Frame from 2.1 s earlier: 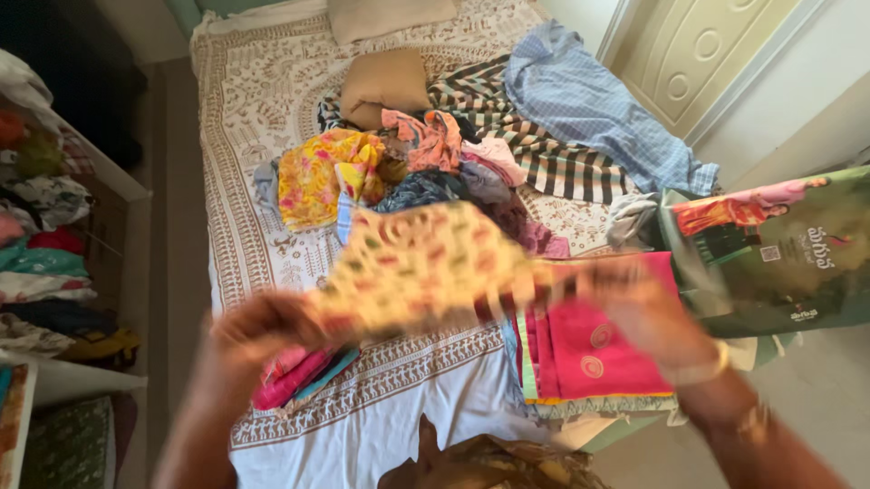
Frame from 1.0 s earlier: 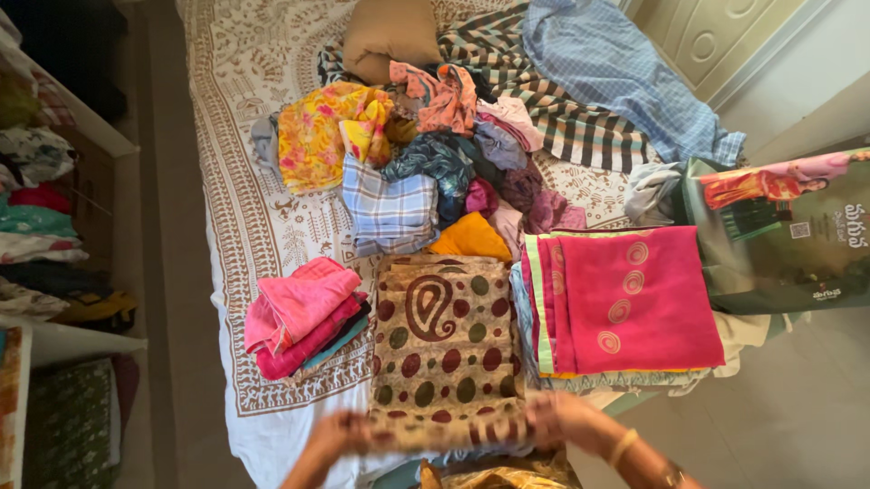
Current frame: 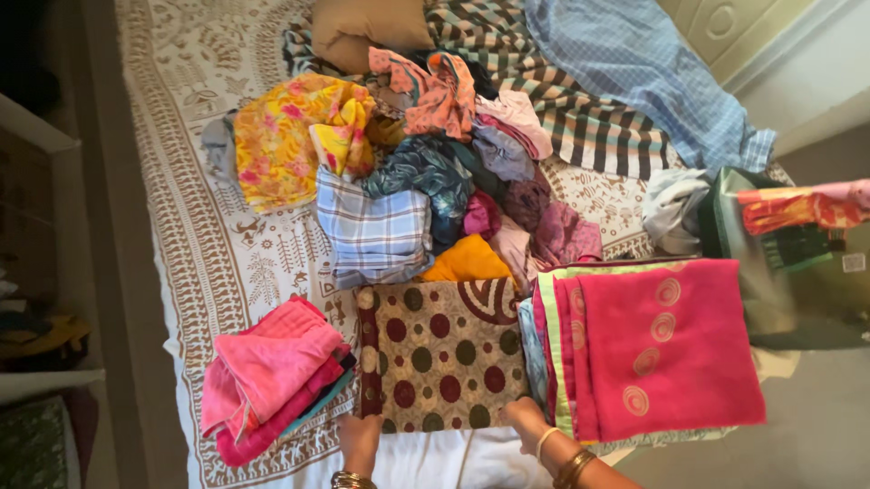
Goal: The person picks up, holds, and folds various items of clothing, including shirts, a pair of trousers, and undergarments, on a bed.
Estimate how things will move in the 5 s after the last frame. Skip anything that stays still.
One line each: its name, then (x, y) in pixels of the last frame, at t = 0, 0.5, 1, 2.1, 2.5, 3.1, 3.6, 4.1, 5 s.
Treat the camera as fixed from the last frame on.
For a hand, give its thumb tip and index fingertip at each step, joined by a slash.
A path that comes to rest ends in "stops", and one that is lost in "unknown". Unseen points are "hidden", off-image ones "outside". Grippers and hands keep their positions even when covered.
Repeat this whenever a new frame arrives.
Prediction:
beige polka-dot cloth: (440, 356) (443, 355) (432, 359) (679, 326) (730, 251) (634, 344) (641, 361) (633, 350) (657, 361)
left hand: (381, 407)/(335, 411) (394, 401)/(390, 400) (384, 392)/(386, 393) (608, 334)/(613, 323) (706, 251)/(697, 262) (594, 419)/(592, 416) (588, 412)/(565, 389) (630, 389)/(634, 321) (520, 299)/(512, 284)
right hand: (496, 411)/(504, 403) (498, 389)/(497, 391) (494, 369)/(495, 369) outside/(860, 278) outside (760, 406)/(744, 383) (762, 396)/(789, 368) (669, 390)/(658, 311) (665, 382)/(653, 313)

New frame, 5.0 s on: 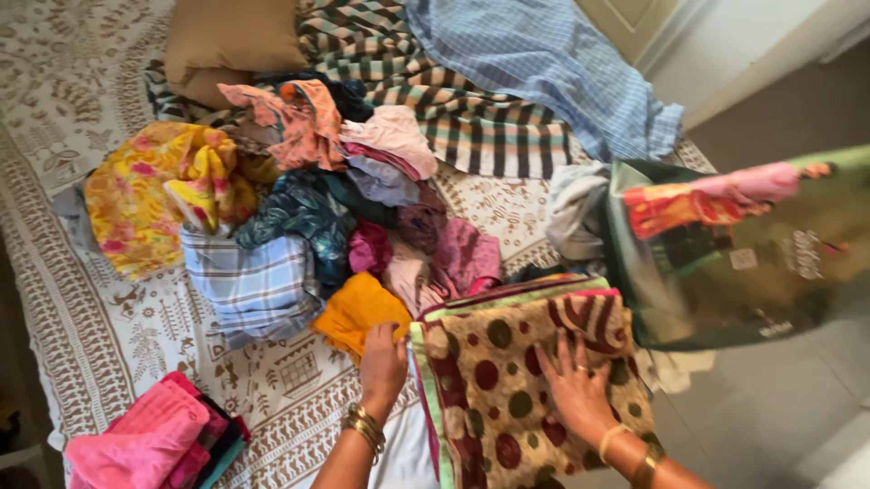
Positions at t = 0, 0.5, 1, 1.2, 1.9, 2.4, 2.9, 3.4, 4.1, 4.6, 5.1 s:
orange blouse: (360, 314) (354, 320) (365, 350) (366, 399) outside outside outside outside outside outside outside
left hand: (403, 339)/(396, 323) (400, 312)/(390, 304) (346, 365)/(336, 363) (331, 420)/(311, 413) outside outside outside unknown
right hand: (554, 412)/(538, 344) (565, 393)/(542, 351) (562, 406)/(544, 347) (559, 425)/(545, 350) outside outside outside outside outside outside outside

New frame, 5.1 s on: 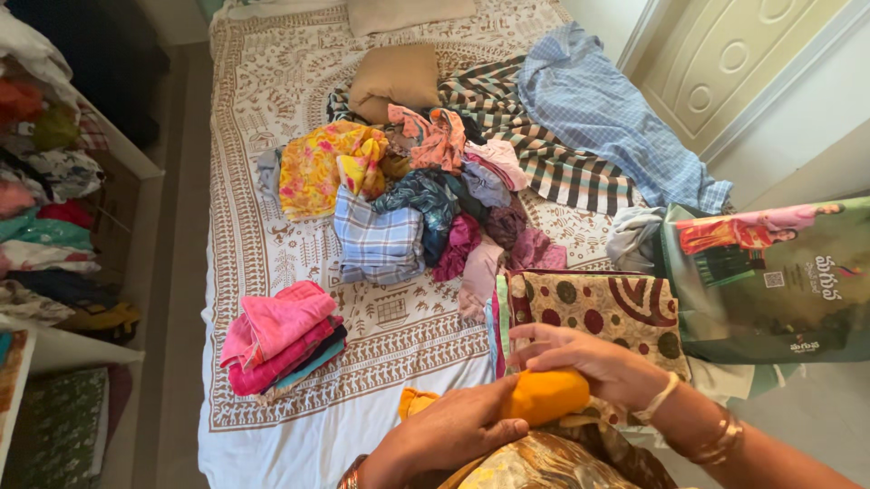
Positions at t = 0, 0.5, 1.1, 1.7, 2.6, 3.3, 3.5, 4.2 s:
orange blouse: (533, 398) (508, 357) (342, 302) (292, 311) (267, 325) stops
pale pink blouse: (480, 278) (480, 278) (480, 278) (480, 278) (488, 275) (419, 266) (460, 285) (420, 277)
left hand: (526, 426)/(518, 376) (492, 389)/(499, 376) (332, 296)/(341, 292) (302, 340)/(299, 309) (305, 359)/(286, 322) (331, 319)/(319, 305) (376, 293)/(372, 277) (278, 278)/(292, 251)
right hand: (534, 367)/(509, 345) (510, 337)/(493, 314) (501, 338)/(492, 335) (480, 353)/(477, 350) (484, 268)/(490, 265) (455, 259)/(444, 266) (463, 285)/(447, 291) (531, 238)/(503, 235)

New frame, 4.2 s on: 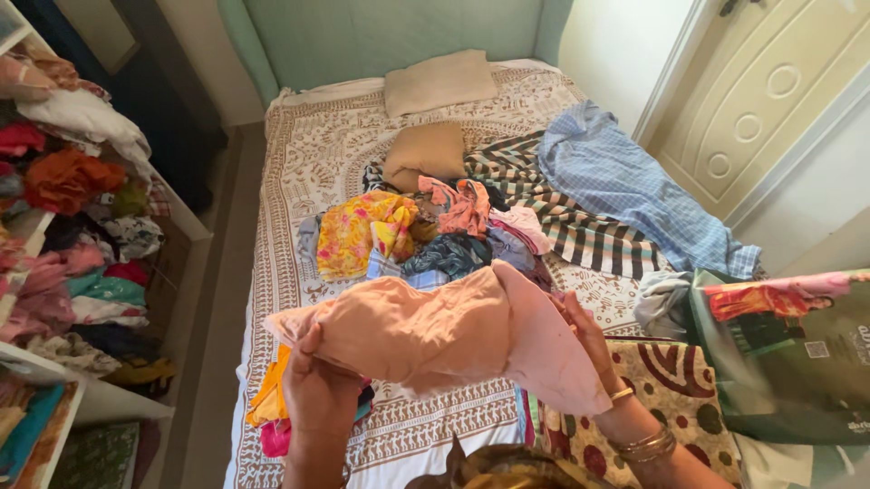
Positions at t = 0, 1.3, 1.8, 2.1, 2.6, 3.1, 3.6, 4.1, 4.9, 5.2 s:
pale pink blouse: (442, 333) (400, 332) (515, 337) (472, 333) (487, 305) (465, 303) (469, 289) (468, 309) (469, 358) (438, 343)
left hand: (315, 330)/(328, 306) (304, 310)/(341, 279) (466, 352)/(488, 347) (429, 334)/(409, 319) (389, 334)/(390, 335) (312, 272)/(310, 272) (321, 263)/(328, 270) (337, 299)/(350, 308) (456, 261)/(451, 259) (377, 226)/(370, 220)
right hand: (546, 298)/(520, 295) (511, 348)/(487, 311) (530, 268)/(511, 246) (509, 289)/(497, 254) (556, 226)/(555, 226) (553, 220)/(558, 243) (560, 197)/(562, 221) (535, 224)/(530, 242) (471, 305)/(462, 291) (490, 357)/(473, 341)

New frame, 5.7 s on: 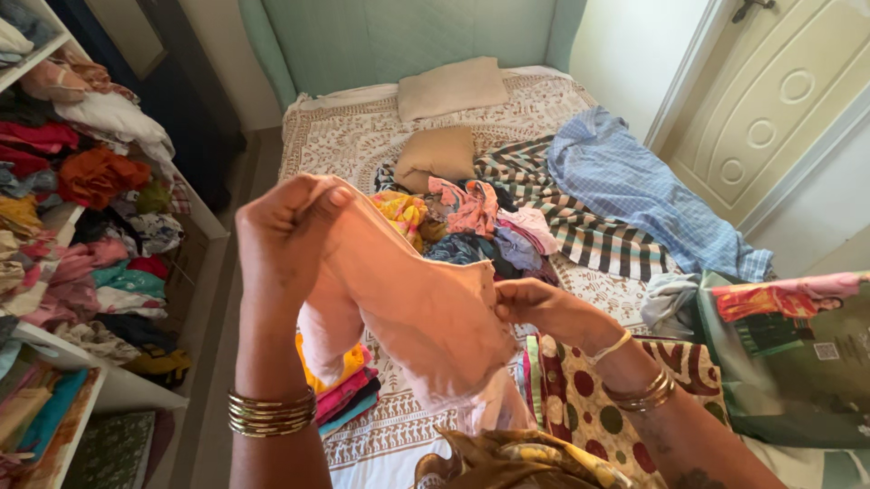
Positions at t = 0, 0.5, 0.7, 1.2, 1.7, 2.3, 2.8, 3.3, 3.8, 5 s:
pale pink blouse: (415, 312) (405, 317) (404, 326) (378, 328) (320, 350) (387, 362) (448, 375) (496, 348) (471, 382) (466, 350)
left hand: (348, 192)/(343, 194) (363, 188)/(356, 186) (386, 205)/(379, 203) (276, 199)/(274, 203) (72, 263)/(102, 281) (239, 253)/(252, 254) (360, 294)/(360, 299) (490, 320)/(481, 293) (467, 304)/(460, 299) (436, 295)/(457, 292)
right hand: (500, 307)/(482, 308) (459, 361)/(435, 339) (438, 363)/(422, 343) (482, 355)/(479, 349) (527, 331)/(513, 321) (544, 284)/(520, 265) (509, 272)/(493, 262) (498, 277)/(494, 261) (467, 300)/(461, 281) (450, 326)/(443, 311)

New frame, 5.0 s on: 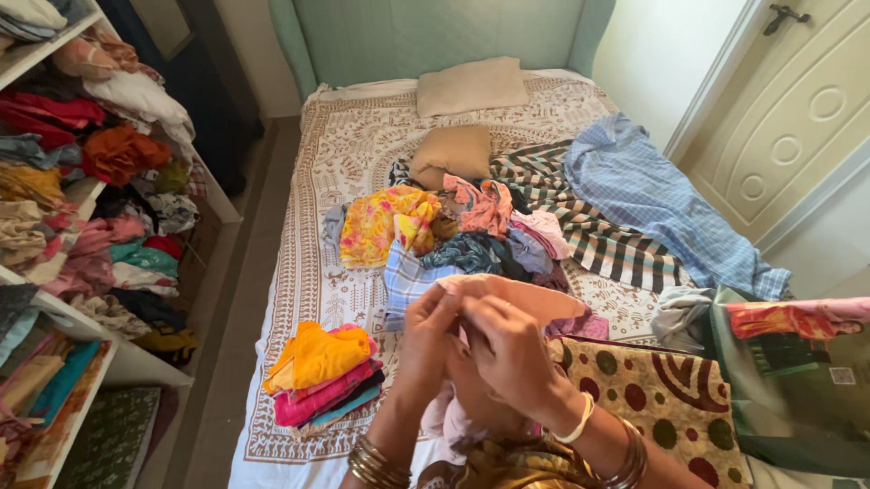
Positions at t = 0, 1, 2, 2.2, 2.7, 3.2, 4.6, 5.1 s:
pale pink blouse: (483, 346) (474, 278) (476, 276) (465, 282) (468, 333) (496, 366) (495, 338) (490, 341)
left hand: (455, 290)/(476, 288) (382, 272)/(366, 256) (380, 264)/(385, 270) (357, 258)/(362, 266) (440, 287)/(440, 286) (468, 277)/(466, 269) (416, 270)/(408, 255) (464, 255)/(476, 233)
right hand: (469, 322)/(463, 306) (603, 205)/(599, 205) (608, 194)/(602, 215) (602, 202)/(602, 203) (587, 277)/(578, 263) (480, 302)/(471, 286) (510, 238)/(520, 235) (475, 262)/(468, 246)

